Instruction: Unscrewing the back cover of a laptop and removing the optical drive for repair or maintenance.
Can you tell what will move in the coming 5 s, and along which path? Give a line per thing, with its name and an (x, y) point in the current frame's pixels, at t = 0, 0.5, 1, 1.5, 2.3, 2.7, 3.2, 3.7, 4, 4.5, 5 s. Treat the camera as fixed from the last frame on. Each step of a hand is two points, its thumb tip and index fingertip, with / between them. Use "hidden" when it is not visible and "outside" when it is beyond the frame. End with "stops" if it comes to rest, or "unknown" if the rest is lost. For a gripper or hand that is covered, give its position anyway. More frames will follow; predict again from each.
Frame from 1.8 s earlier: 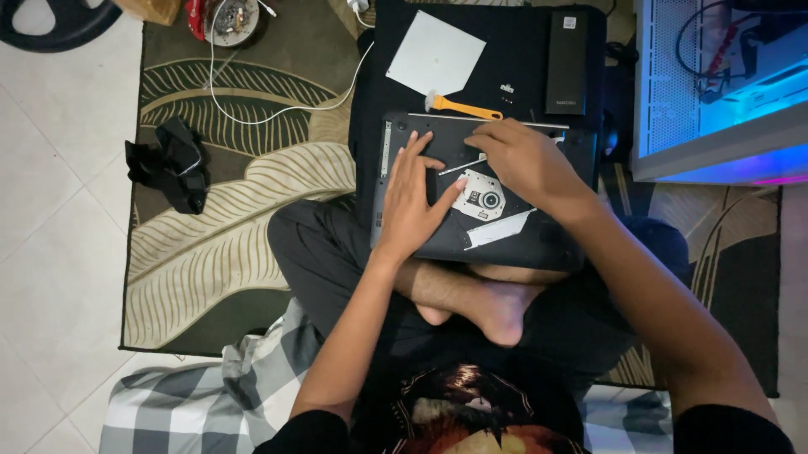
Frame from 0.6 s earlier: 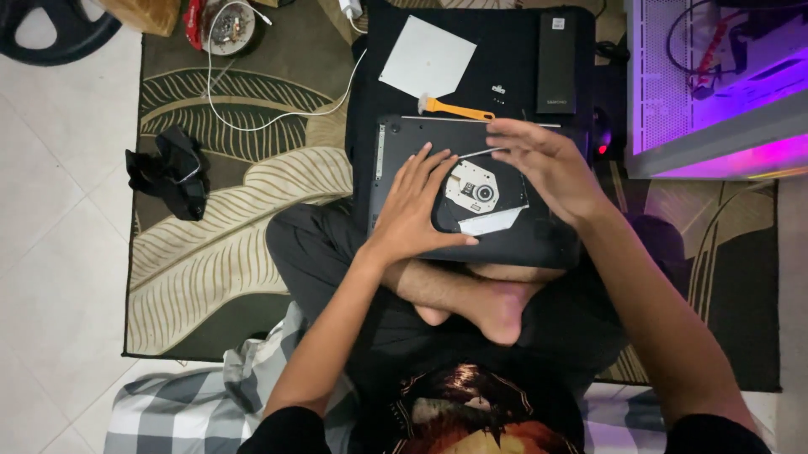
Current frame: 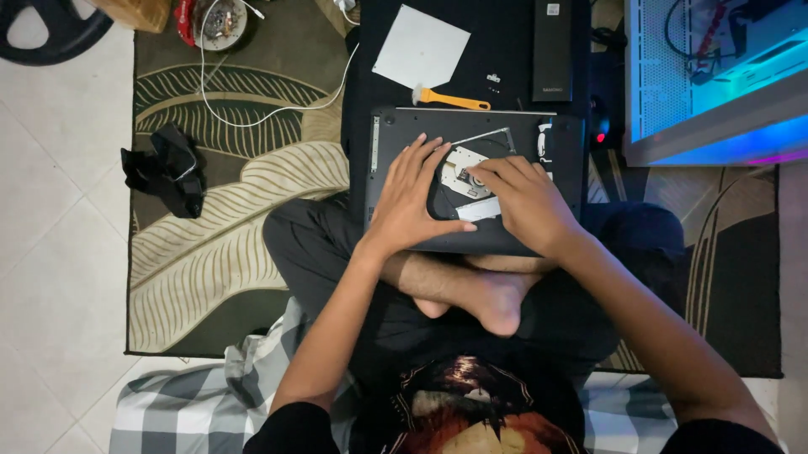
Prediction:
black and white screwdriver: (544, 144) (544, 144) (544, 144) hidden hidden (604, 172) (646, 140) (515, 137) (510, 140) stops
left hand: (477, 231)/(451, 145) (477, 231)/(451, 146) (476, 237)/(459, 156) (476, 232)/(459, 179) (469, 228)/(459, 176) stops
right hand: (498, 186)/(473, 176) (489, 190)/(468, 180) (539, 166)/(522, 150) (558, 153)/(567, 144) (632, 199)/(616, 189) (606, 174)/(619, 176) (625, 155)/(649, 139) (495, 149)/(496, 147) (490, 153)/(494, 151) stops

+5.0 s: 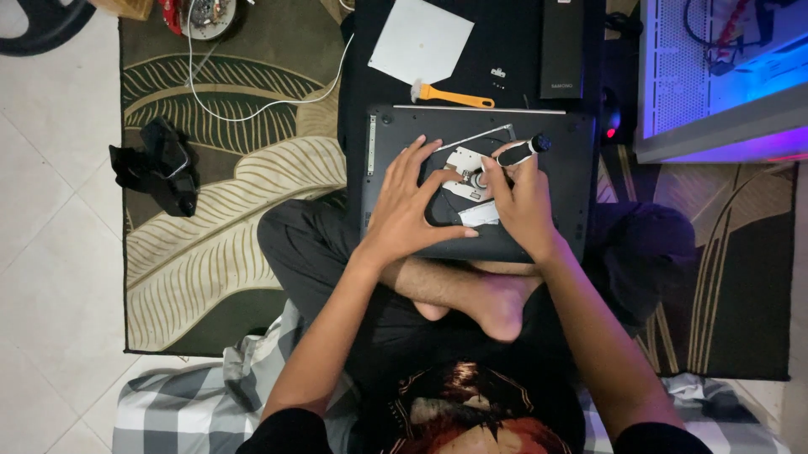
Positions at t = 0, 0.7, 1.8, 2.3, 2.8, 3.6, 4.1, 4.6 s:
black and white screwdriver: (513, 155) (511, 159) (508, 163) (508, 164) (508, 163) (505, 166) (525, 156) (532, 151)
right hand: (491, 161)/(497, 157) (492, 165)/(499, 161) (486, 166)/(497, 162) (490, 163)/(499, 159) (486, 165)/(497, 165) (482, 164)/(495, 160) (501, 156)/(505, 154) (510, 151)/(508, 150)

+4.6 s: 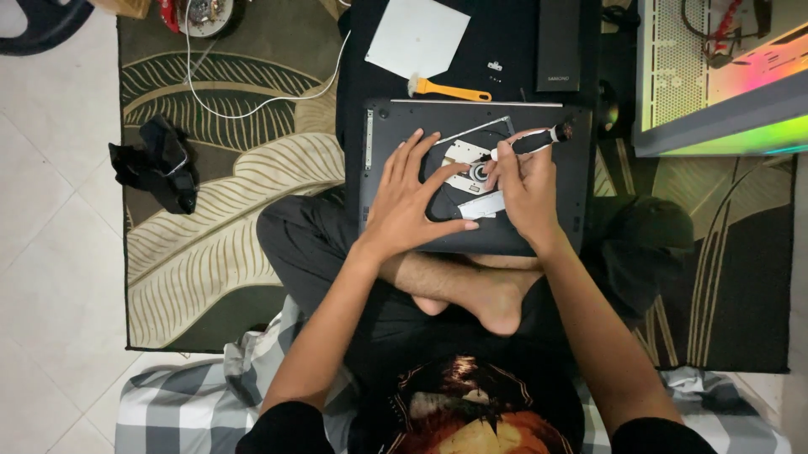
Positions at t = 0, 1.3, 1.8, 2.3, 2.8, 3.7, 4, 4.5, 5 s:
black and white screwdriver: (529, 144) (545, 144) (521, 169) (498, 171) (531, 40) (513, 81) (522, 126) (499, 204) (537, 178)
left hand: (479, 228)/(467, 165) (473, 179)/(465, 182) (466, 174)/(462, 176) (465, 172)/(461, 175) (464, 171)/(466, 159) (468, 173)/(463, 150) (471, 180)/(471, 147) (477, 196)/(480, 179) (469, 181)/(474, 172)
right hand: (507, 144)/(505, 143) (529, 144)/(520, 144) (503, 155)/(503, 152) (493, 170)/(485, 157) (544, 53)/(542, 40) (527, 96)/(535, 83) (499, 134)/(505, 123) (475, 191)/(477, 182) (529, 166)/(508, 173)

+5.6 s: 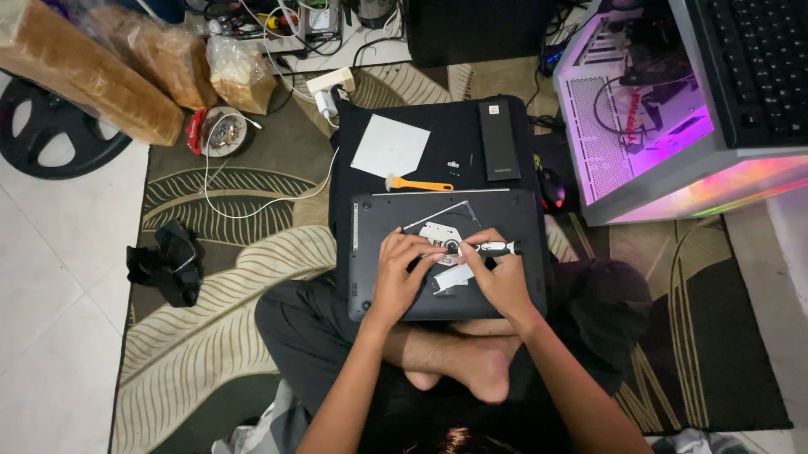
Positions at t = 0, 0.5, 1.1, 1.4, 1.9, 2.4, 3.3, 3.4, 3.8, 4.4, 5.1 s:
black and white screwdriver: (489, 248) (488, 248) (485, 252) (489, 253) (519, 228) (503, 210) (483, 224) (483, 225) (498, 219) (487, 223) (495, 219)
left hand: (442, 256)/(445, 250) (442, 257)/(445, 254) (440, 256)/(443, 254) (439, 257)/(441, 250) (457, 279)/(443, 224) (454, 255)/(432, 212) (456, 247)/(435, 209) (456, 247)/(435, 209) (447, 240)/(434, 207) (456, 248)/(436, 208) (451, 242)/(434, 207)
right hand: (465, 242)/(462, 244) (466, 244)/(461, 246) (459, 245)/(457, 247) (462, 250)/(459, 248) (510, 227)/(533, 203) (483, 222)/(508, 195) (463, 232)/(469, 227) (461, 232)/(467, 227) (471, 228)/(475, 224) stops

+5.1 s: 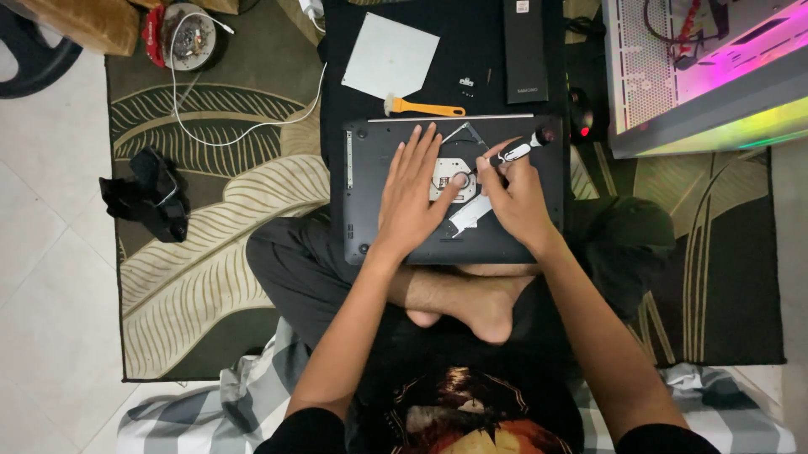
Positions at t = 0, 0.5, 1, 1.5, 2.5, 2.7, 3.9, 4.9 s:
black and white screwdriver: (514, 151) (499, 157) (506, 153) stops
right hand: (485, 158)/(486, 156) (469, 166)/(475, 160) (480, 159)/(482, 158) (475, 163)/(480, 161) (471, 161)/(476, 158) (478, 159)/(481, 158) stops

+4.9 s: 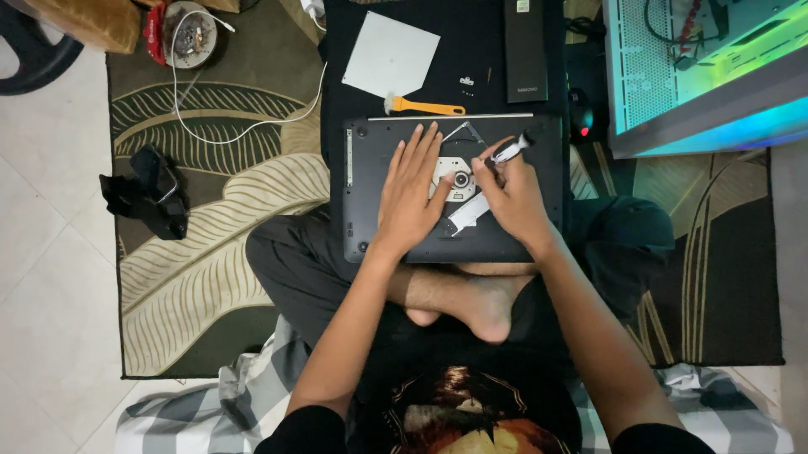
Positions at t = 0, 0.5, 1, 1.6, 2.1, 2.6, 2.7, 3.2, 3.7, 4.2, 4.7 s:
black and white screwdriver: (505, 153) (504, 154) (499, 155) (518, 149) (525, 21) (457, 18) (455, 19) (438, 14) stops
left hand: (456, 178)/(443, 134) (465, 185)/(442, 134) (466, 186)/(442, 134) (453, 173)/(443, 133) (455, 173)/(444, 132) (467, 183)/(435, 127) stops
right hand: (479, 157)/(483, 157) (475, 163)/(478, 159) (470, 163)/(475, 160) (485, 157)/(486, 157) (496, 49)/(509, 48) (466, 38)/(481, 21) (461, 38)/(477, 15) (413, 74)/(434, 26) (407, 84)/(432, 28) (403, 93)/(437, 23) (392, 80)/(431, 19)

